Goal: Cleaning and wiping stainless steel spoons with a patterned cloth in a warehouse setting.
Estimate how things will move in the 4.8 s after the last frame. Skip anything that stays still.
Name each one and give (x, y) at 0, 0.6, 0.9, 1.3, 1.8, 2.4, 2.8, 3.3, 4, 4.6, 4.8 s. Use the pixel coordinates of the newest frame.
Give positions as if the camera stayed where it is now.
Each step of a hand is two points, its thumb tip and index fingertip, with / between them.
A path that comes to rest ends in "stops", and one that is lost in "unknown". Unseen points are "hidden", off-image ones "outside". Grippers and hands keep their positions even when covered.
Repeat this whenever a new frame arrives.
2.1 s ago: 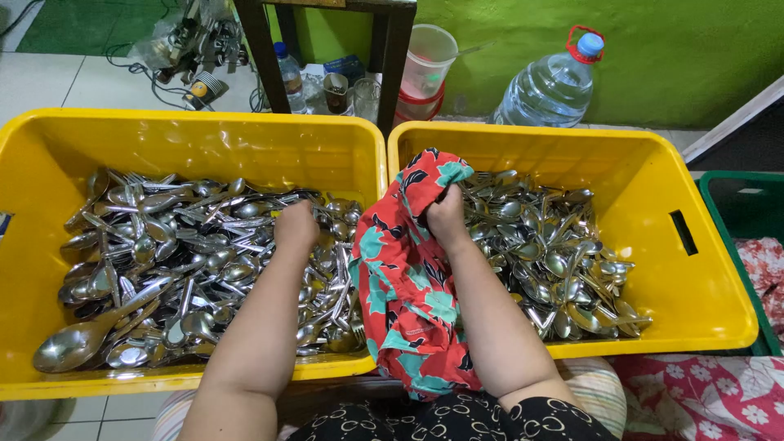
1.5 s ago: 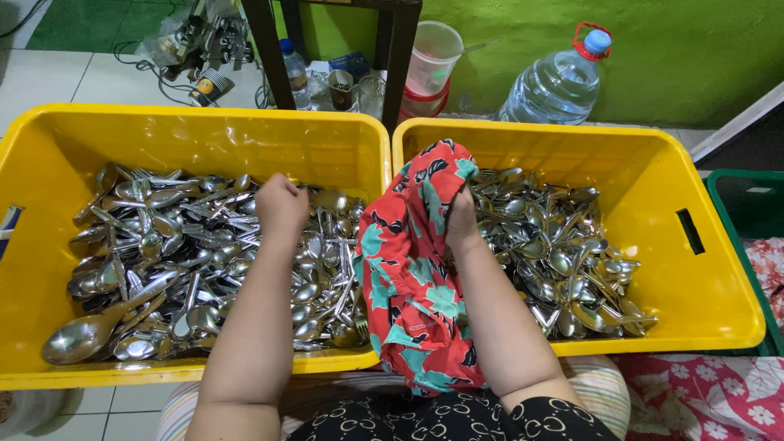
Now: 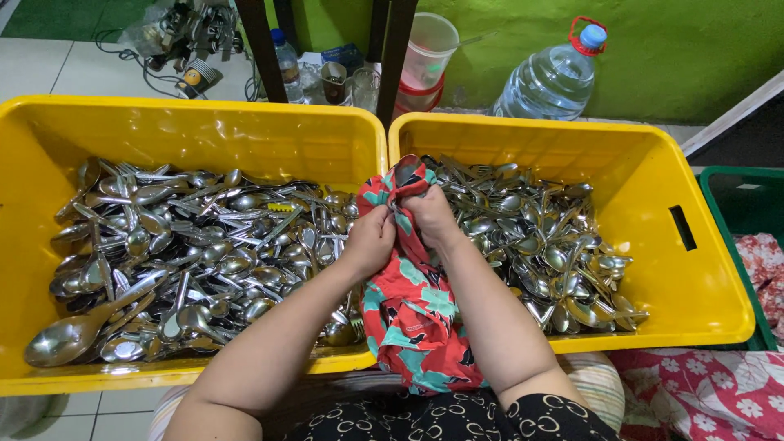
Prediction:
stainless steel spoon: (403, 184) (407, 209) (403, 211) (409, 210) (405, 211) (408, 209) (404, 207) (410, 210) (395, 190) (402, 188) (405, 197)
right hand: (400, 205)/(400, 187) (415, 178)/(421, 171) (411, 206)/(408, 190) (426, 182)/(432, 172) (414, 212)/(412, 193) (415, 190)/(418, 181) (412, 210)/(409, 190) (420, 168)/(430, 164) (404, 185)/(402, 188) (412, 190)/(412, 199) (423, 178)/(421, 187)

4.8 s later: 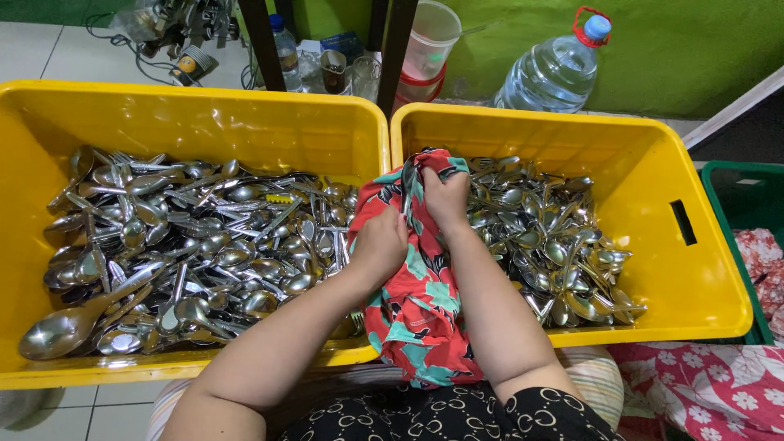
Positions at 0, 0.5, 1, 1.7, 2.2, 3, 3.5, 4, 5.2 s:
stainless steel spoon: (408, 190) (396, 176) (415, 191) (415, 206) (410, 186) (416, 187) (398, 170) (382, 192) (410, 202)
left hand: (402, 218)/(396, 230) (395, 219)/(391, 219) (406, 225)/(398, 233) (405, 223)/(400, 233) (403, 221)/(398, 230) (401, 215)/(397, 226) (395, 212)/(391, 217) (367, 193)/(377, 186) (400, 226)/(403, 233)
right hand: (426, 170)/(425, 179) (399, 197)/(397, 196) (432, 167)/(436, 175) (422, 182)/(427, 174) (413, 208)/(410, 192) (439, 163)/(441, 167) (397, 189)/(403, 194) (382, 202)/(406, 201) (436, 165)/(441, 169)

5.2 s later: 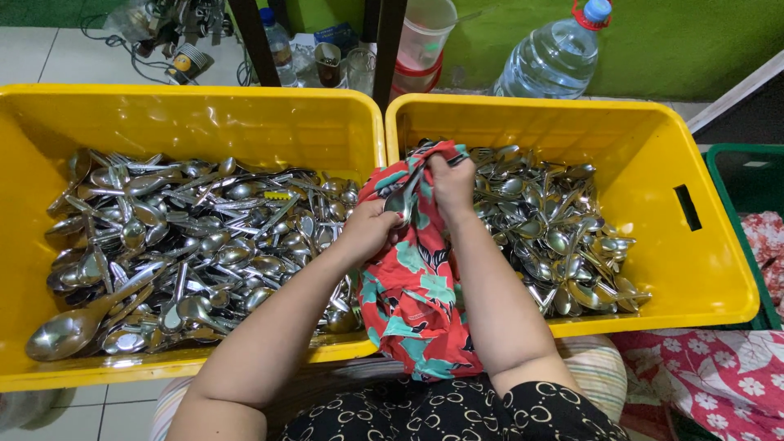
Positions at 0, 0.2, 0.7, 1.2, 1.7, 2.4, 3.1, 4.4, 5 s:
stainless steel spoon: (407, 196) (404, 196) (399, 179) (407, 196) (406, 187) (431, 151) hidden hidden hidden
stainless steel spoon: hidden hidden hidden hidden hidden hidden hidden (386, 197) (406, 169)
left hand: (397, 221)/(400, 227) (396, 219)/(400, 227) (393, 214)/(394, 221) (399, 221)/(401, 232) (395, 216)/(396, 227) (344, 194)/(334, 196) (333, 265)/(333, 254) (376, 190)/(356, 173) (398, 209)/(400, 229)
right hand: (431, 158)/(436, 161) (427, 159)/(434, 165) (397, 189)/(401, 185) (432, 158)/(436, 165) (444, 147)/(440, 156) (471, 156)/(460, 156) (426, 155)/(425, 163) (383, 185)/(386, 170) (402, 168)/(404, 169)

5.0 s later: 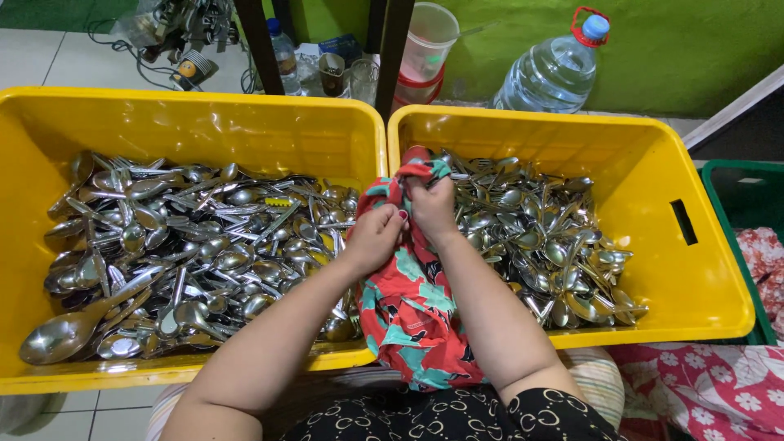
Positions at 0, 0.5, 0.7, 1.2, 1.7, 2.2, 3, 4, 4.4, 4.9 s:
stainless steel spoon: (410, 178) (415, 178) (411, 205) (412, 193) (402, 175) (407, 212) (408, 203) (396, 181) (408, 182) (412, 193)
left hand: (402, 216)/(403, 236) (400, 215)/(399, 229) (402, 219)/(401, 233) (397, 214)/(397, 230) (393, 210)/(391, 226) (399, 221)/(394, 234) (396, 222)/(390, 235) (394, 217)/(388, 230) (401, 217)/(392, 231) (401, 227)/(394, 238)
right hand: (407, 176)/(409, 177) (407, 184)/(414, 168) (423, 177)/(431, 162) (438, 161)/(437, 167) (400, 190)/(397, 185) (409, 194)/(415, 180) (424, 182)/(426, 185) (402, 201)/(402, 204) (421, 182)/(422, 193) (440, 170)/(439, 188)

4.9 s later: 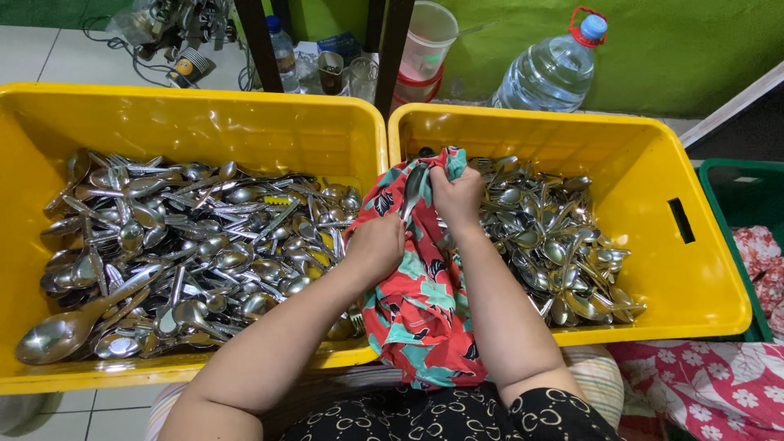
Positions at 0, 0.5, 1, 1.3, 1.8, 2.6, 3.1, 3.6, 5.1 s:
stainless steel spoon: (412, 192) (408, 180) (406, 209) (406, 211) (411, 195) (405, 190) (406, 174) (425, 196) (412, 173)
right hand: (440, 169)/(439, 187) (408, 189)/(418, 192) (411, 196)/(425, 180) (413, 197)/(428, 176) (431, 175)/(436, 187) (430, 170)/(431, 184) (409, 191)/(409, 202) (446, 170)/(447, 183) (432, 185)/(419, 194)

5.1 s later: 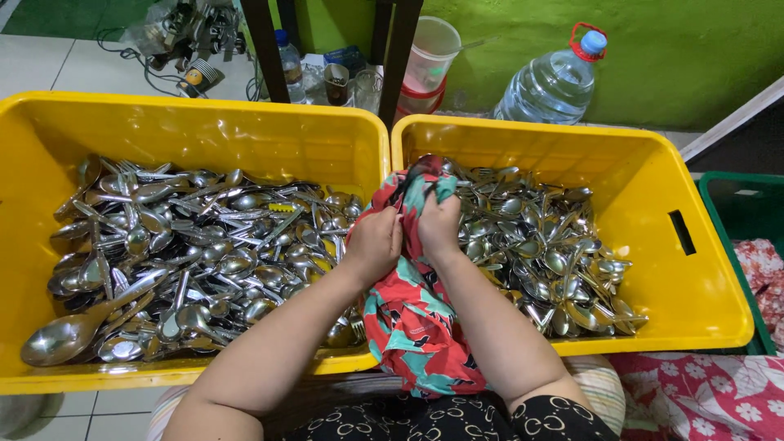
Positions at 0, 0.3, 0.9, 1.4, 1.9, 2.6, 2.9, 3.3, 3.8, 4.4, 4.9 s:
red and teal floral cloth: (410, 288) (413, 287) (413, 299) (413, 305) (408, 302) (411, 306) (404, 302) (405, 294) (427, 275) (430, 254) (420, 253)
stainless steel spoon: (412, 181) (426, 182) (414, 176) (386, 208) (361, 200) (384, 205) (353, 197) (374, 170) (418, 167) hidden hidden
left hand: (401, 218)/(393, 231) (402, 210)/(391, 205) (403, 211)/(392, 216) (387, 191)/(379, 216) (340, 165)/(342, 189) (383, 188)/(377, 211) (330, 161)/(332, 186) (355, 173)/(346, 173) (405, 220)/(409, 191) (392, 236)/(394, 207) (341, 183)/(343, 178)
right hand: (432, 193)/(419, 202) (430, 187)/(429, 194) (420, 191)/(417, 200) (387, 220)/(393, 232) (384, 231)/(393, 243) (381, 222)/(392, 237) (381, 232)/(390, 244) (422, 203)/(422, 205) (523, 176)/(512, 177) (516, 189)/(476, 173) (536, 160)/(486, 154)

